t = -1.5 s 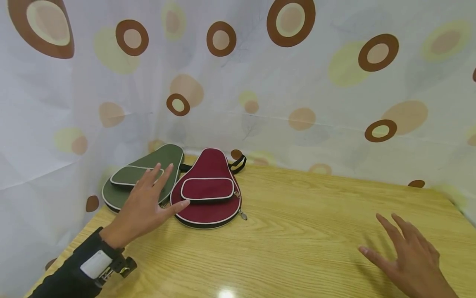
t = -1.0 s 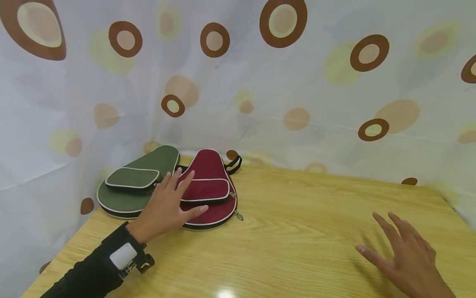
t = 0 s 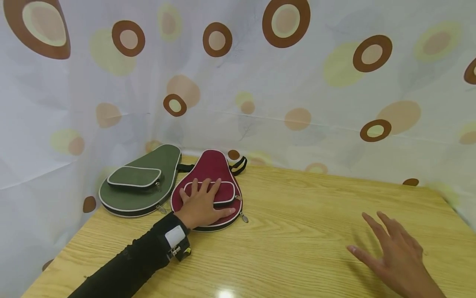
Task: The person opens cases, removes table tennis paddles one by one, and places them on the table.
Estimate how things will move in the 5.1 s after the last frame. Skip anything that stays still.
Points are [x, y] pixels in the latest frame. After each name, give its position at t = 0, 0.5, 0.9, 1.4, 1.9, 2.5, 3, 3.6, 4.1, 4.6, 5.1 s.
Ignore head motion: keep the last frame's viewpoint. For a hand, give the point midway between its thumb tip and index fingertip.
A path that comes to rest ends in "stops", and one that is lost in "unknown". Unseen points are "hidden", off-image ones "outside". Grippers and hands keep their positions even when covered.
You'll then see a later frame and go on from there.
red table tennis paddle case: [208, 190] [235, 196] [257, 200] [272, 202] [276, 202] [275, 202] [276, 202] [278, 205] stops
left hand: [232, 192] [253, 198] [257, 200] [270, 203] [276, 203] [276, 203] [276, 204] [275, 205] [269, 207] [265, 206] [269, 212]
right hand: [357, 226] [340, 225] [315, 220] [288, 209] [289, 210] [289, 211] [289, 214] [288, 218] stops

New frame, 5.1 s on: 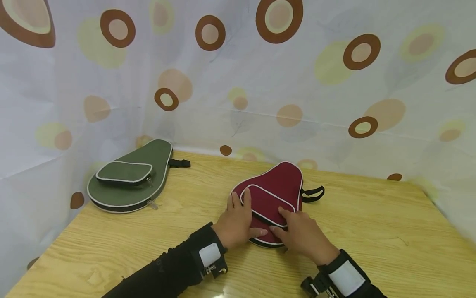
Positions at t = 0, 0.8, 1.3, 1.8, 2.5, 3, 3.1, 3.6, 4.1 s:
red table tennis paddle case: [268, 203] [267, 203] [271, 207] [274, 210] [274, 213] stops
left hand: [261, 207] [264, 211] [260, 210] [256, 208] [252, 207] [247, 202] [246, 201] [247, 204] [248, 206]
right hand: [279, 216] [276, 218] [295, 188] [294, 190] [296, 195] [298, 206] [299, 208] [296, 203] [295, 203]

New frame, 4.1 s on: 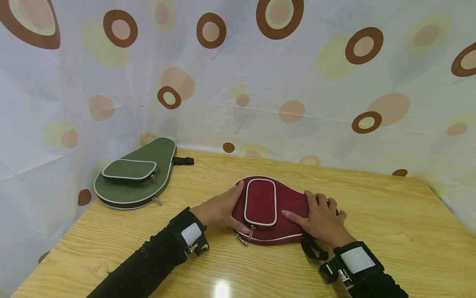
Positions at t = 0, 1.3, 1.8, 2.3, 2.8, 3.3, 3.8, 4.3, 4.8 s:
right hand: [297, 199] [284, 194] [260, 197] [260, 198] [260, 193] [259, 193] [258, 193] [253, 198] [255, 202]

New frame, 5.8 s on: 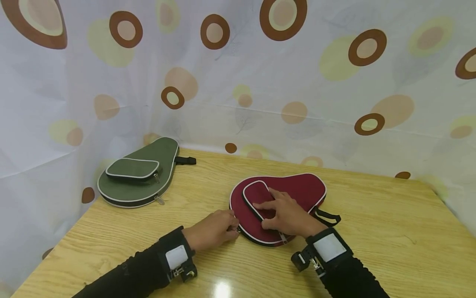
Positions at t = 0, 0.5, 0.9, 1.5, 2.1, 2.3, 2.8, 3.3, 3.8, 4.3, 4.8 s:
right hand: [265, 211] [270, 218] [266, 200] [269, 208] [279, 214] [282, 214] [286, 215] [261, 209] [261, 209] [268, 218] [273, 222]

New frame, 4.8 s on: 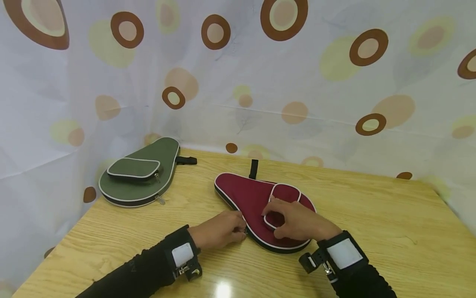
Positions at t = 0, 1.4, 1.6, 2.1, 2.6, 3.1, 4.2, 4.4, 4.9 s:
red table tennis paddle case: [269, 209] [269, 209] [269, 209] [269, 208] [269, 205] [270, 202] [275, 198] stops
left hand: [246, 234] [244, 230] [244, 231] [241, 227] [237, 225] [233, 226] [240, 240] [243, 242] [244, 244]
right hand: [274, 223] [276, 203] [273, 203] [274, 202] [277, 199] [281, 196] [261, 199] [260, 200] [260, 205]

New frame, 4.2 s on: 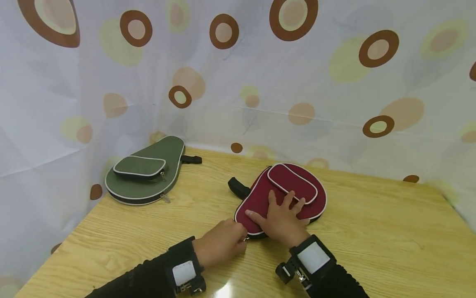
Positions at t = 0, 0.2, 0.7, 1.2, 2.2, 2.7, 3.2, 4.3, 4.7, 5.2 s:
red table tennis paddle case: [281, 199] [281, 198] [281, 198] [281, 201] [287, 208] [291, 209] [292, 210] [286, 199] [279, 205] [270, 209]
left hand: [246, 241] [248, 243] [250, 245] [249, 244] [262, 247] [267, 246] [279, 234] [292, 218] [274, 204] [257, 201]
right hand: [266, 199] [266, 200] [265, 206] [272, 218] [284, 229] [288, 223] [322, 203] [297, 176] [272, 177] [245, 191]

